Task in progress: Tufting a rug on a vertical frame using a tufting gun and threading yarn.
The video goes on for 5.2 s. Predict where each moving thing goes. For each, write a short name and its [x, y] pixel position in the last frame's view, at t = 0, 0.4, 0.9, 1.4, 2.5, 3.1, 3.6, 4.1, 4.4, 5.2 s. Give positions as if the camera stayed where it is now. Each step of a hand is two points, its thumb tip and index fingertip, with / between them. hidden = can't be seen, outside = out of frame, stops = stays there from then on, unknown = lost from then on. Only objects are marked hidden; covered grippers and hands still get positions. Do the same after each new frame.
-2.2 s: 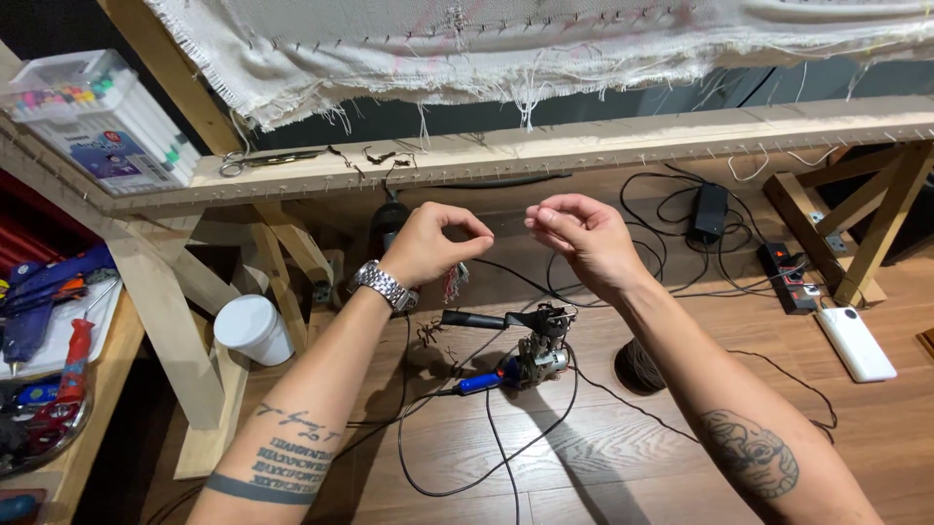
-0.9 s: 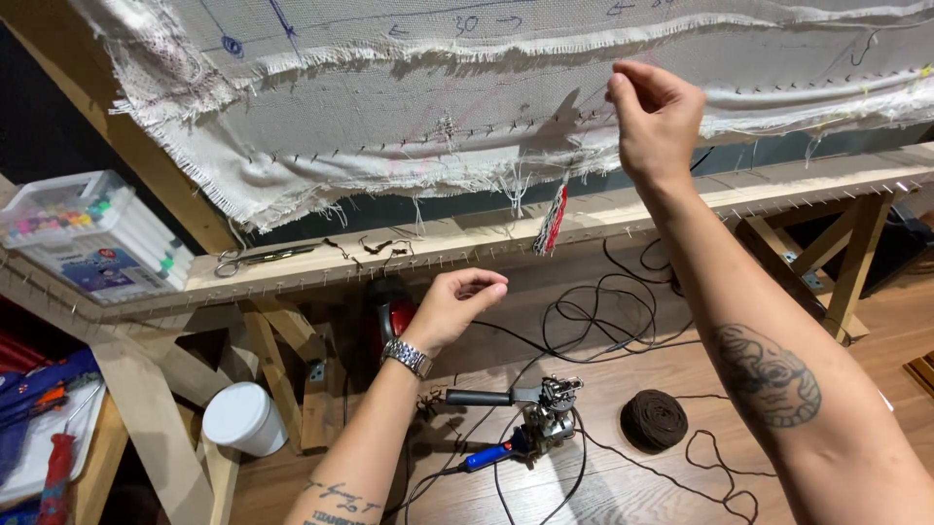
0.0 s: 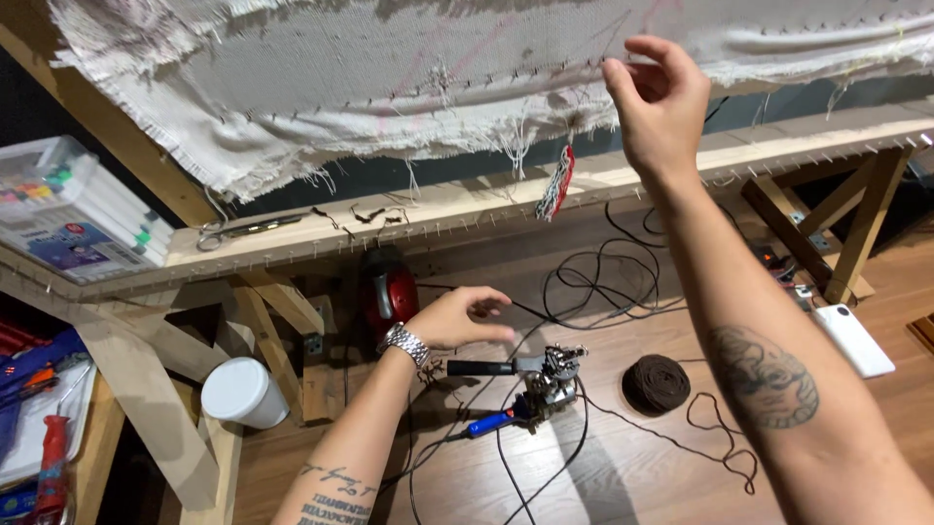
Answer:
silver and blue tufting gun: [543, 388] [543, 388] [556, 384] [560, 383] [559, 386] stops
left hand: [514, 337]/[512, 308] [543, 369]/[557, 335] [545, 357]/[554, 347] [550, 351]/[556, 348] [561, 361]/[559, 362] [559, 361]/[556, 363] [559, 362]/[557, 363] [553, 394]/[545, 352] [535, 404]/[515, 372] [516, 386]/[502, 379]
right hand: [609, 64]/[622, 44] [590, 241]/[585, 248] [582, 363]/[574, 353] [576, 373]/[570, 363] [606, 355]/[604, 353] [635, 352]/[636, 342] [627, 355]/[619, 341] [620, 360]/[613, 340] [622, 363]/[617, 343] [638, 376]/[637, 365]

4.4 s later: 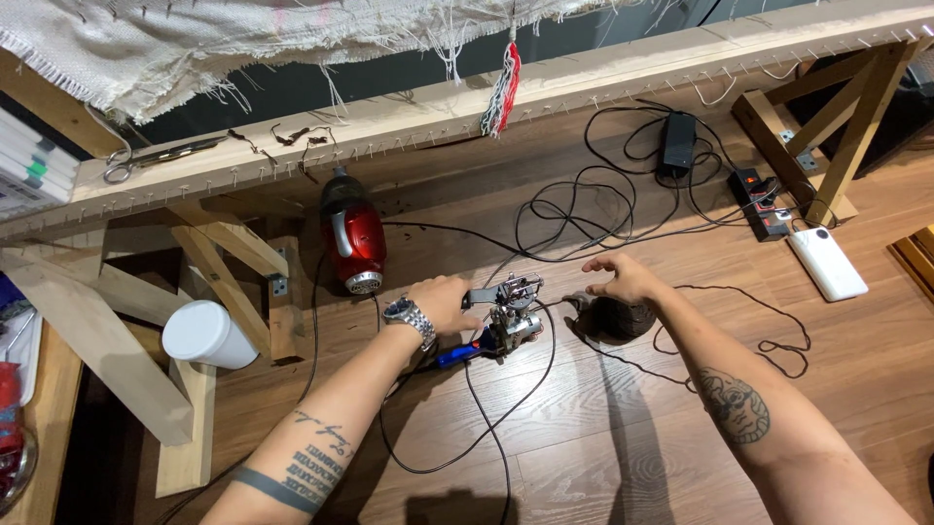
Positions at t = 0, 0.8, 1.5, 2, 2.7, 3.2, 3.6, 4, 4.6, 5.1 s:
silver and blue tufting gun: [511, 316] [512, 318] [502, 293] [513, 227] [525, 222] [632, 220] [683, 209] [656, 214] [641, 197] [617, 196]
dark brown yarn ball: [617, 316] [617, 316] [617, 316] [617, 316] [617, 316] [617, 316] [617, 316] [613, 304] [643, 305] [650, 289]
left hand: [486, 330]/[469, 301] [470, 314]/[457, 308] [436, 298]/[421, 298] [430, 269]/[421, 289] [465, 269]/[457, 279] [539, 260]/[534, 267] [571, 227]/[567, 243] [540, 229]/[537, 243] [534, 219]/[527, 236] [508, 220]/[506, 240]
right hand: [587, 290]/[583, 271] [604, 303]/[605, 293] [605, 337]/[592, 316] [563, 244]/[554, 255] [582, 249]/[590, 260] [728, 268]/[696, 241] [742, 271]/[674, 245] [608, 316]/[627, 273] [630, 291]/[650, 280] [651, 227]/[645, 236]

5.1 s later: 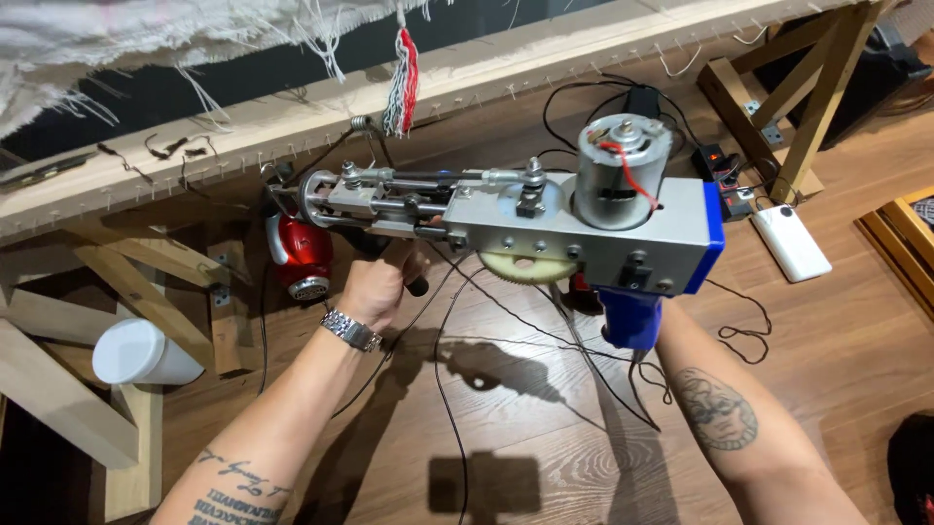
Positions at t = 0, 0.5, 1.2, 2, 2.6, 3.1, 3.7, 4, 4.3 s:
silver and blue tufting gun: [534, 219] [584, 217] [589, 125] [619, 43] outside hidden hidden hidden hidden
left hand: [418, 249]/[414, 274] [457, 250]/[468, 269] [452, 172]/[402, 207] [420, 152]/[413, 162] [287, 82]/[322, 90] outside unknown
right hand: [592, 236]/[589, 243] [712, 326]/[678, 264] [795, 285]/[777, 111] [821, 165]/[853, 181] unknown

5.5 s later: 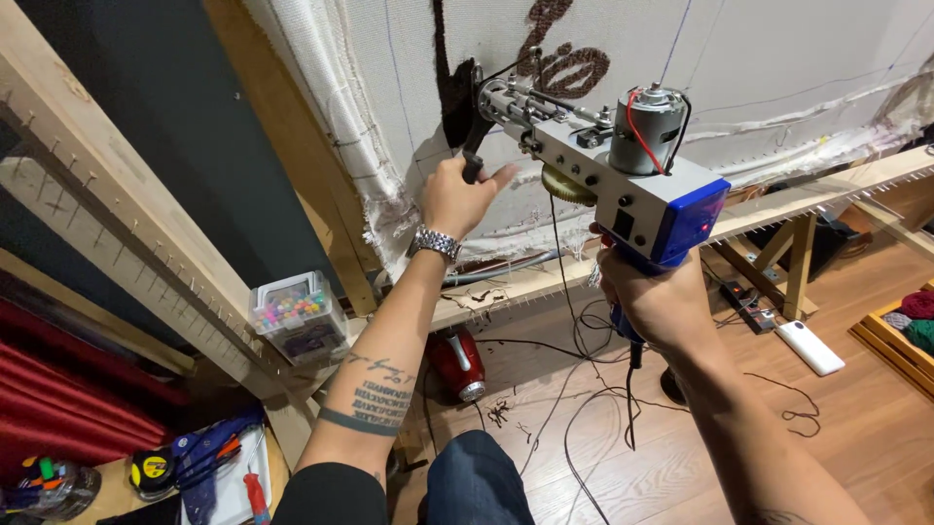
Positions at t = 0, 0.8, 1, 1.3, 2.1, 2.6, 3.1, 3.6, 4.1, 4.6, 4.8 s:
silver and blue tufting gun: [598, 163] [591, 157] [594, 151] [595, 146] [653, 209] [670, 240] [653, 242] [630, 234] [621, 230] [612, 228] [597, 226]
left hand: [514, 173]/[488, 192] [474, 144]/[464, 171] [471, 139]/[463, 167] [473, 134]/[460, 162] [565, 213]/[581, 200] [578, 239]/[588, 235] [564, 225]/[569, 223] [550, 221]/[551, 222] [542, 221]/[543, 220] [539, 216]/[537, 218] [535, 208]/[524, 214]
right hand: [603, 259]/[599, 254] [582, 245]/[573, 230] [582, 247]/[571, 228] [581, 241]/[571, 224] [658, 308]/[659, 279] [675, 333]/[679, 323] [658, 328]/[659, 338] [634, 314]/[647, 332] [627, 312]/[632, 315] [614, 309]/[620, 318] [602, 311]/[606, 311]

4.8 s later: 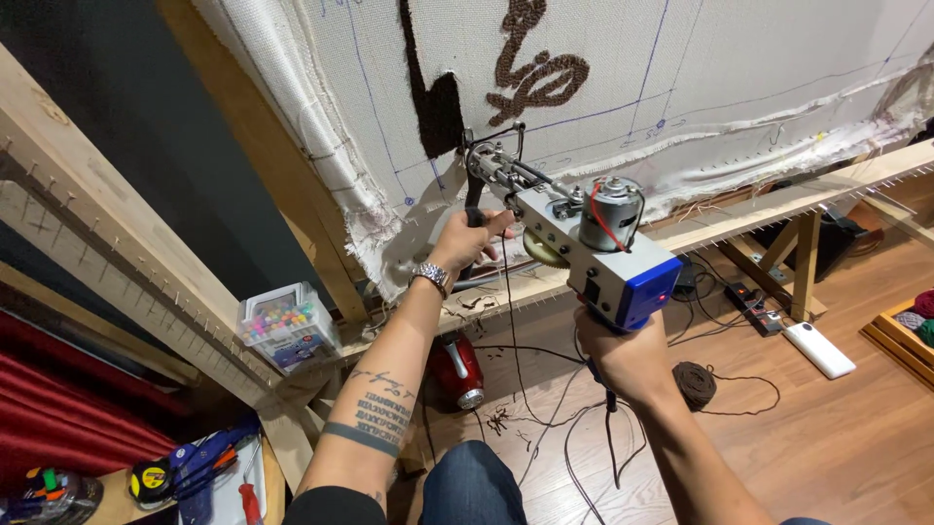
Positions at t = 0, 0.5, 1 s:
silver and blue tufting gun: [574, 230] [561, 224] [545, 231]
left hand: [515, 214]/[507, 220] [450, 186]/[430, 185] [442, 180]/[423, 177]
right hand: [574, 317]/[578, 317] [542, 300]/[537, 292] [533, 307]/[534, 292]

